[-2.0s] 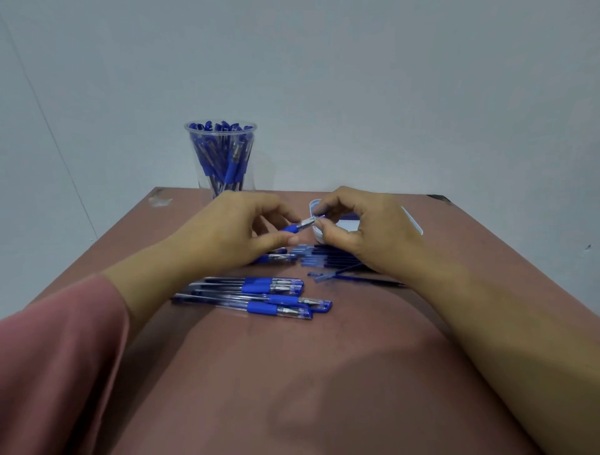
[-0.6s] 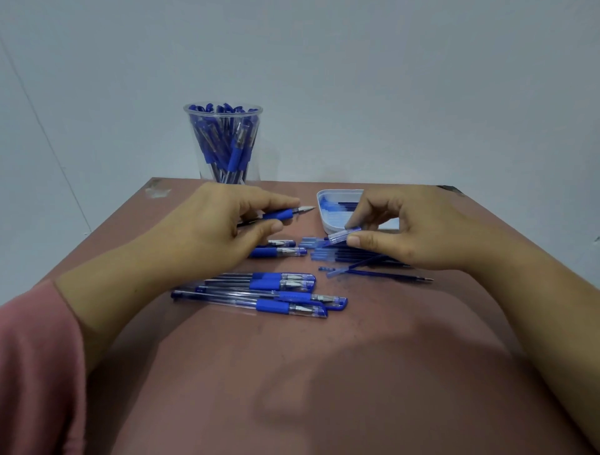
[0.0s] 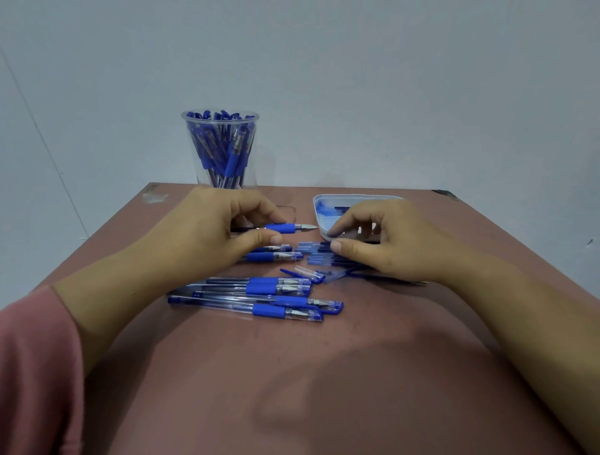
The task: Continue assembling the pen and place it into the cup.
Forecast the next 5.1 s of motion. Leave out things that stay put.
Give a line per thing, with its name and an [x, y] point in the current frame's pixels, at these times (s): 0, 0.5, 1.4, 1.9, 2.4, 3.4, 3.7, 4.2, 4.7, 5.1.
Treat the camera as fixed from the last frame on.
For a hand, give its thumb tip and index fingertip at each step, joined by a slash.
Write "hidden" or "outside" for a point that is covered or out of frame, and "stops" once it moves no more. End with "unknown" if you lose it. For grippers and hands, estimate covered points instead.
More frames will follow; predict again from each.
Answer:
blue-grip pen barrel: [270, 229] [277, 234] [276, 232] [274, 231] [272, 227] [260, 219] [271, 224] [271, 230] [263, 225] [263, 224]
silver pen tip cone: [307, 227] [315, 234] [310, 230] [307, 229] [311, 224] [310, 263] stops
blue ink refill: hidden hidden hidden hidden hidden [298, 217] [305, 223] [320, 232] [354, 220] [348, 248]
left hand: [285, 240]/[291, 224] [290, 244]/[298, 228] [287, 240]/[292, 225] [285, 239]/[289, 224] [285, 233]/[287, 219] [269, 224]/[276, 214] [280, 230]/[288, 218] [283, 235]/[287, 226] [273, 231]/[279, 221] [272, 232]/[279, 222]
right hand: [330, 243]/[326, 239] [310, 241]/[312, 237] [309, 228]/[306, 234] [305, 237]/[305, 230] [305, 227]/[303, 212] [321, 237]/[308, 227] [310, 226]/[303, 216] [329, 235]/[314, 223] [359, 222]/[346, 217] [354, 247]/[341, 241]

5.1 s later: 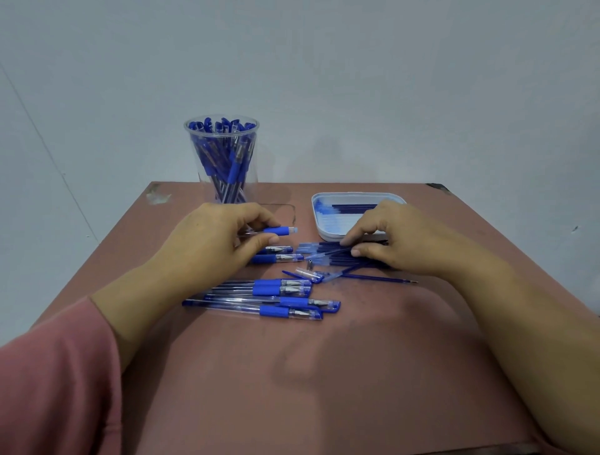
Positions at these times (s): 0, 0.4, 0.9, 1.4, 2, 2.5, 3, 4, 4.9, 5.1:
blue-grip pen barrel: [266, 231] [266, 231] [264, 228] [263, 225] [266, 227] [276, 241] [273, 236] [265, 229] stops
silver pen tip cone: [310, 265] [310, 265] [310, 265] [310, 265] [310, 265] [310, 265] [310, 265] [310, 265] [308, 224] [303, 226]
blue ink refill: hidden hidden [359, 216] [339, 222] [341, 232] [324, 241] [330, 235] [300, 227] [299, 222] hidden
left hand: [274, 238]/[281, 228] [270, 238]/[277, 227] [269, 234]/[277, 222] [272, 232]/[276, 220] [276, 234]/[280, 223] [287, 246]/[291, 234] [283, 243]/[287, 232] [277, 235]/[280, 223] stops
right hand: [351, 249]/[339, 243] [362, 208]/[354, 200] [358, 214]/[356, 214] [340, 226]/[324, 215] [340, 237]/[325, 226] [324, 244]/[309, 235] [322, 246]/[310, 225] [312, 260]/[295, 249] [309, 226]/[305, 219] [302, 227]/[300, 226]

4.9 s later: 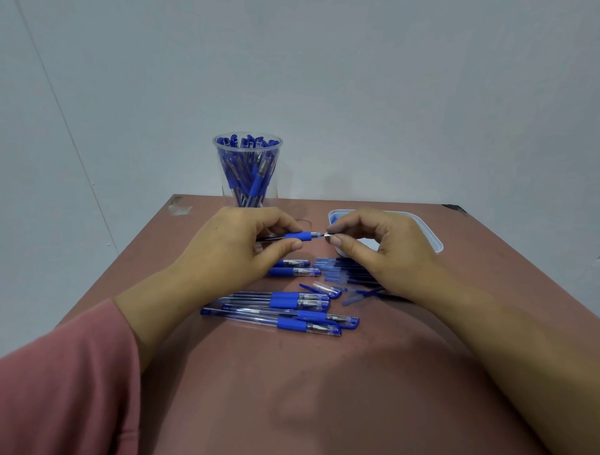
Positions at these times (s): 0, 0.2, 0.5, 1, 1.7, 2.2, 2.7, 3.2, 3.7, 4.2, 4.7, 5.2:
blue-grip pen barrel: [286, 236] [289, 239] [291, 241] [291, 242] [292, 243] [292, 240] [279, 231] [280, 234] [288, 247] [292, 246] [312, 238] [337, 147]
clear pen cap with blue clip: [323, 290] [323, 290] [323, 290] [323, 290] [323, 290] [323, 290] [320, 289] [336, 246] [326, 247] [326, 248] [349, 232] [387, 140]
silver pen tip cone: [329, 236] [324, 238] [326, 242] [325, 242] [323, 243] [324, 240] [312, 230] [314, 233] [321, 247] hidden hidden hidden
left hand: [300, 243]/[305, 232] [302, 246]/[307, 234] [302, 246]/[307, 233] [302, 248]/[307, 233] [301, 249]/[308, 232] [301, 245]/[308, 232] [293, 237]/[296, 225] [294, 241]/[298, 228] [299, 251]/[302, 239] [301, 251]/[307, 241] [296, 304]/[272, 221] [292, 340]/[261, 249]
right hand: [329, 240]/[327, 231] [323, 240]/[322, 238] [325, 249]/[323, 236] [324, 245]/[320, 234] [325, 236]/[321, 245] [320, 242]/[320, 236] [322, 288]/[316, 278] [339, 247]/[342, 243] [328, 249]/[325, 245] [326, 246]/[322, 239] [347, 234]/[344, 232] [386, 140]/[386, 131]

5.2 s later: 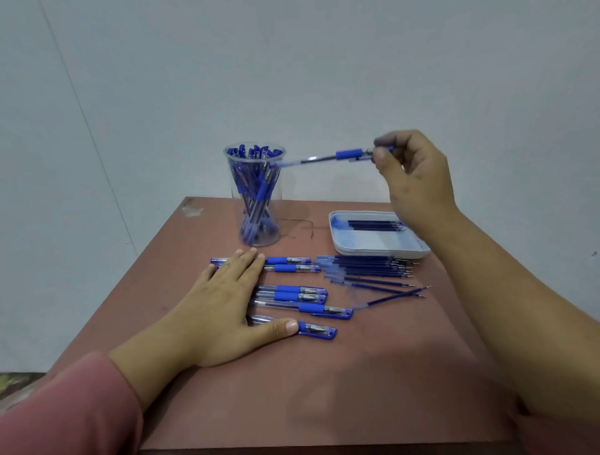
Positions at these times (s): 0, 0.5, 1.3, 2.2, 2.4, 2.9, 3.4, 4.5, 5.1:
blue-grip pen barrel: [333, 158] [278, 146] hidden hidden hidden hidden hidden hidden hidden
clear pen cap with blue clip: [376, 152] [299, 122] hidden hidden hidden hidden hidden hidden hidden
blue-grip pen barrel: [272, 323] [272, 323] [272, 323] [277, 294] [277, 266] [307, 242] [298, 244] [296, 250] [288, 244]
clear pen cap with blue clip: [320, 331] [320, 331] [320, 331] [315, 292] [321, 265] [341, 242] [329, 242] [339, 243] [325, 267]
silver pen tip cone: hidden hidden hidden hidden hidden [334, 241] [323, 242] [311, 248] [319, 244]
left hand: [292, 324]/[266, 247] [291, 321]/[265, 245] [292, 316]/[266, 244] [290, 315]/[268, 239] [290, 287]/[282, 233] [307, 246]/[317, 233] [316, 250]/[319, 236] [298, 251]/[320, 242] [296, 250]/[311, 234]
right hand: [376, 152]/[375, 145] [304, 116]/[307, 108] [316, 280]/[310, 266] [317, 293]/[318, 289] [326, 263]/[325, 267] [335, 245]/[333, 237] [327, 244]/[325, 230] [344, 239]/[343, 239] [330, 272]/[326, 263]

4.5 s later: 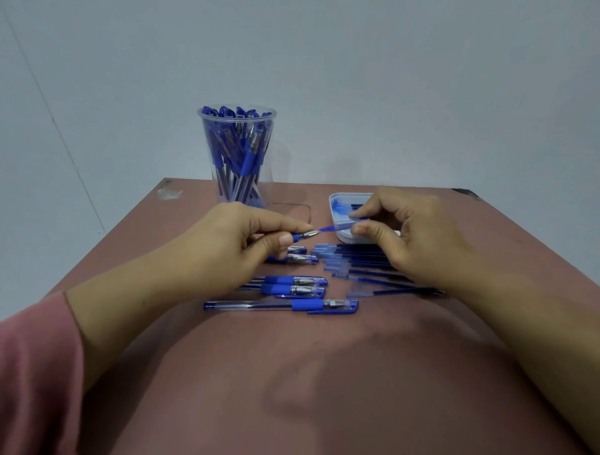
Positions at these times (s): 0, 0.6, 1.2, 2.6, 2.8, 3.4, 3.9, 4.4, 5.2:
blue-grip pen barrel: [291, 238] [281, 230] [289, 231] [288, 233] [288, 236] [289, 234] [275, 226] [275, 227] [279, 231]
clear pen cap with blue clip: [345, 226] [328, 257] [316, 270] stops
silver pen tip cone: [309, 234] [319, 229] [321, 229] [326, 232] [325, 235] [327, 233] [342, 244] [326, 267] hidden
left hand: [293, 237]/[320, 226] [290, 237]/[309, 216] [297, 238]/[316, 217] [298, 239]/[315, 218] [300, 243]/[316, 222] [300, 241]/[315, 221] [283, 232]/[303, 212] [281, 233]/[299, 211] [285, 236]/[303, 215]
right hand: [351, 222]/[349, 222] [333, 264]/[328, 253] [327, 225]/[317, 238] [329, 223]/[322, 238] [321, 239]/[321, 236] [323, 229]/[320, 238] [343, 240]/[331, 242] [323, 262]/[305, 260] [334, 257]/[316, 248]

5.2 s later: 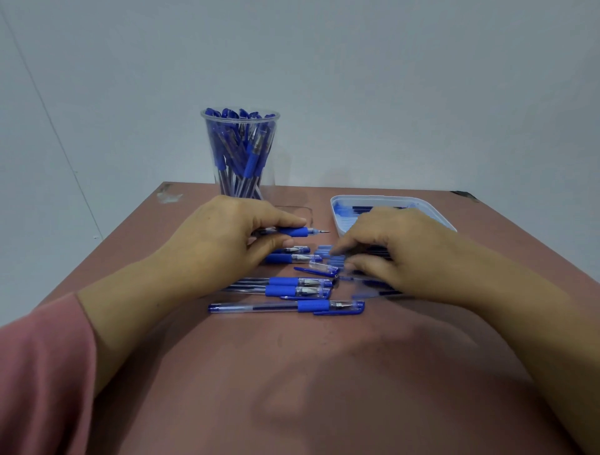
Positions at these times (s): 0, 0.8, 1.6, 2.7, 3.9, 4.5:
blue ink refill: [322, 231] [330, 232] [366, 230] [389, 285] stops
left hand: [289, 237]/[307, 215] [303, 241]/[318, 219] [286, 237]/[306, 214] [279, 235]/[301, 213] stops
right hand: [339, 258]/[321, 249] [336, 236]/[327, 226] [364, 233]/[354, 222] [378, 220]/[367, 206] [374, 230]/[368, 227] [373, 221]/[374, 220]

